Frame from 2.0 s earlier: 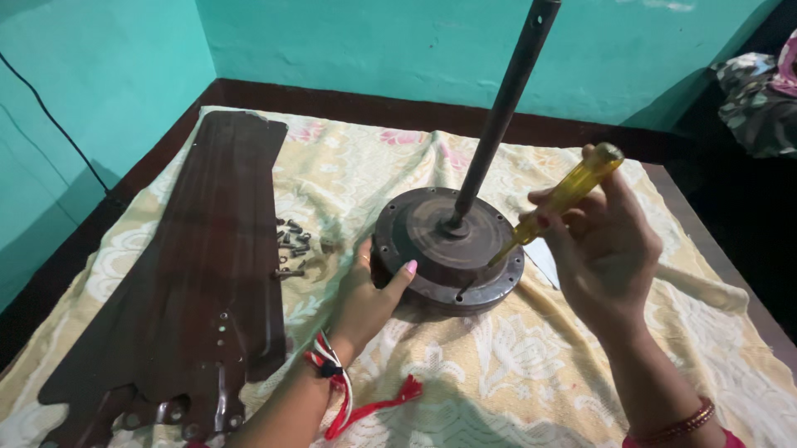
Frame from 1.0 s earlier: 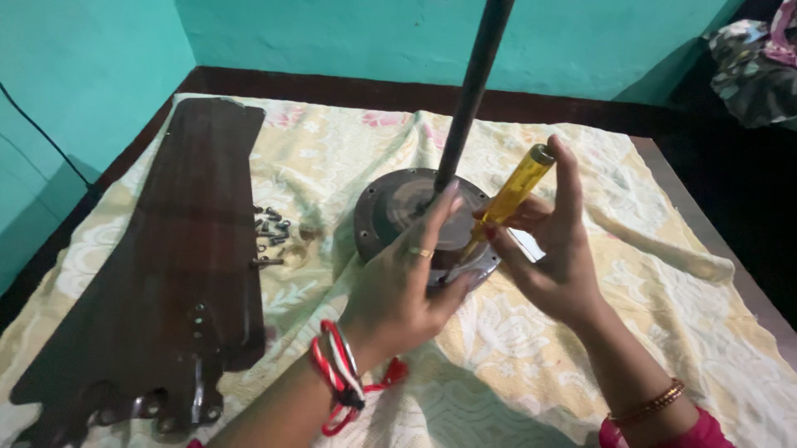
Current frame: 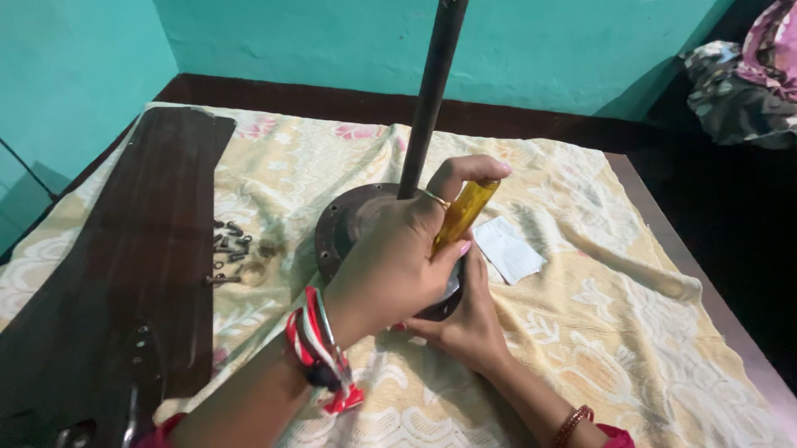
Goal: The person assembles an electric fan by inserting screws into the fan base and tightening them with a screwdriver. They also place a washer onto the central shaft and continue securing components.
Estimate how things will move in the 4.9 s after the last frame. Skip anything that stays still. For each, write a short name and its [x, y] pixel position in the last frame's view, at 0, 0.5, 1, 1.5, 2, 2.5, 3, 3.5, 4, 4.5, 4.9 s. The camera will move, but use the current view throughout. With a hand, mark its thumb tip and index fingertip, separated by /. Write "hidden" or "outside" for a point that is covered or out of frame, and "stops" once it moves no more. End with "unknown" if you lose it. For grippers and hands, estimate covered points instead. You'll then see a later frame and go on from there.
yellow-handled screwdriver: [451, 231] [346, 211] [278, 278] [289, 293] stops
stack of dark brown fan blades: [131, 276] [131, 276] [131, 276] [118, 278] [95, 280] [112, 271] stops
left hand: [474, 238]/[495, 161] [417, 210]/[368, 103] [305, 225]/[281, 220] [241, 291]/[192, 216] [217, 252]/[205, 252] [250, 232]/[241, 234] [402, 291]/[395, 289] [403, 289]/[395, 288] [208, 224]/[205, 225] [217, 248]/[208, 253] [371, 245]/[371, 235]
right hand: [402, 324]/[472, 229] [422, 308]/[416, 278] [418, 318]/[413, 288] [421, 320]/[418, 289] [422, 317]/[419, 288] [419, 321]/[418, 290] [418, 320]/[416, 291] [419, 322]/[419, 293] [429, 321]/[418, 288] [453, 317]/[432, 286] [439, 297]/[442, 267]

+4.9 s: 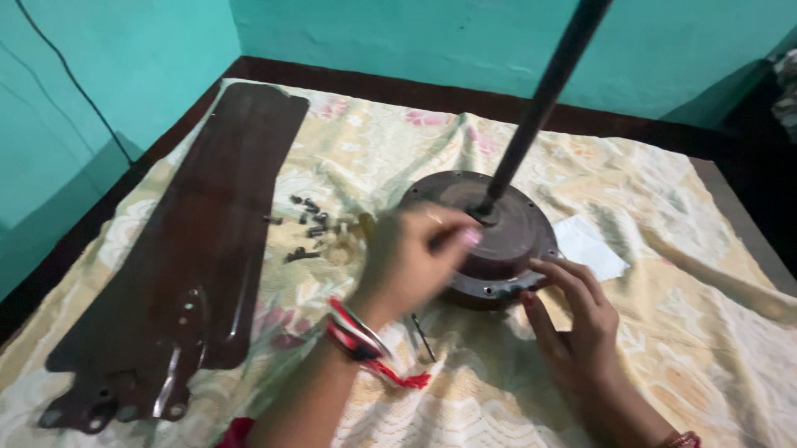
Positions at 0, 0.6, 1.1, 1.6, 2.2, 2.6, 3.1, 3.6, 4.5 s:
yellow-handled screwdriver: [405, 299] [405, 299] [405, 299] [384, 254] [570, 204] [664, 204] [621, 181] [610, 187] [620, 225]
small dark screw: [474, 233] [517, 292] [493, 293] [490, 289] [483, 289] [487, 292] hidden hidden hidden
left hand: [473, 235]/[471, 225] [419, 202]/[410, 208] [391, 256]/[361, 201] [382, 225]/[352, 177] [472, 179]/[431, 86] [580, 163]/[597, 61] [573, 166]/[600, 63] [578, 175]/[616, 74] [581, 181]/[599, 78]
right hand: [529, 296]/[538, 266] [529, 298]/[529, 272] [509, 291]/[505, 274] [503, 297]/[496, 276] [500, 303]/[495, 278] [499, 304]/[495, 281] [493, 302]/[492, 281] [493, 301]/[490, 282] [495, 297]/[492, 277]

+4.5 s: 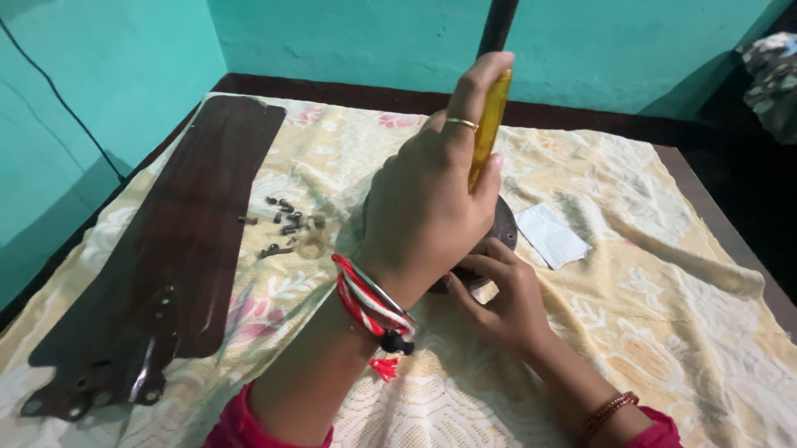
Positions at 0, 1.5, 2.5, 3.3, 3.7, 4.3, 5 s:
yellow-handled screwdriver: [477, 174] [492, 156] [482, 162] [481, 158] [478, 157] [482, 163] [485, 167]
left hand: [501, 158]/[490, 60] [504, 161]/[506, 45] [506, 161]/[500, 49] [502, 160]/[490, 52] [497, 160]/[480, 50] [508, 158]/[491, 50] [506, 173]/[494, 52]

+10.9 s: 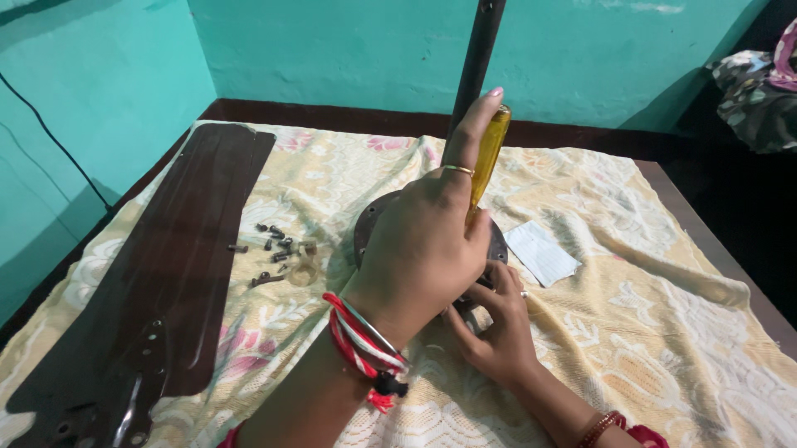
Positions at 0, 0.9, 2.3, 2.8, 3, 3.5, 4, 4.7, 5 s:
left hand: [498, 210]/[480, 91] [491, 208]/[482, 87] [508, 213]/[504, 97] [500, 211]/[490, 88] [499, 218]/[497, 102] [494, 213]/[485, 95] [488, 212]/[479, 94] [494, 214]/[478, 98] [495, 210]/[486, 90]

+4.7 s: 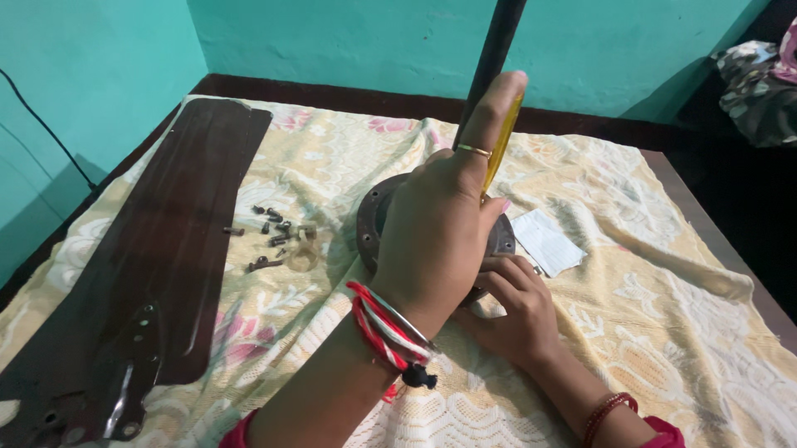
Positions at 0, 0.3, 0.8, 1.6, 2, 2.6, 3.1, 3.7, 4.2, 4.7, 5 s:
yellow-handled screwdriver: [488, 180] [493, 186] [482, 179] [421, 340] stops
left hand: [512, 202]/[507, 73] [515, 198]/[521, 62] [513, 186]/[515, 36] [401, 260]/[411, 256] [365, 276]/[386, 237] [395, 290]/[393, 270] [380, 273]/[391, 258] [373, 276]/[386, 261] [397, 280]/[408, 268] [414, 313]/[401, 276] [433, 284]/[411, 223]
right hand: [455, 304]/[468, 282] [453, 305]/[467, 285] [450, 308]/[466, 279] [461, 294]/[466, 273] [445, 309]/[439, 276] [480, 301]/[490, 269] [468, 298]/[473, 281] [473, 304]/[472, 278] [479, 303]/[481, 272] [471, 315]/[486, 276] [450, 271]/[455, 240]

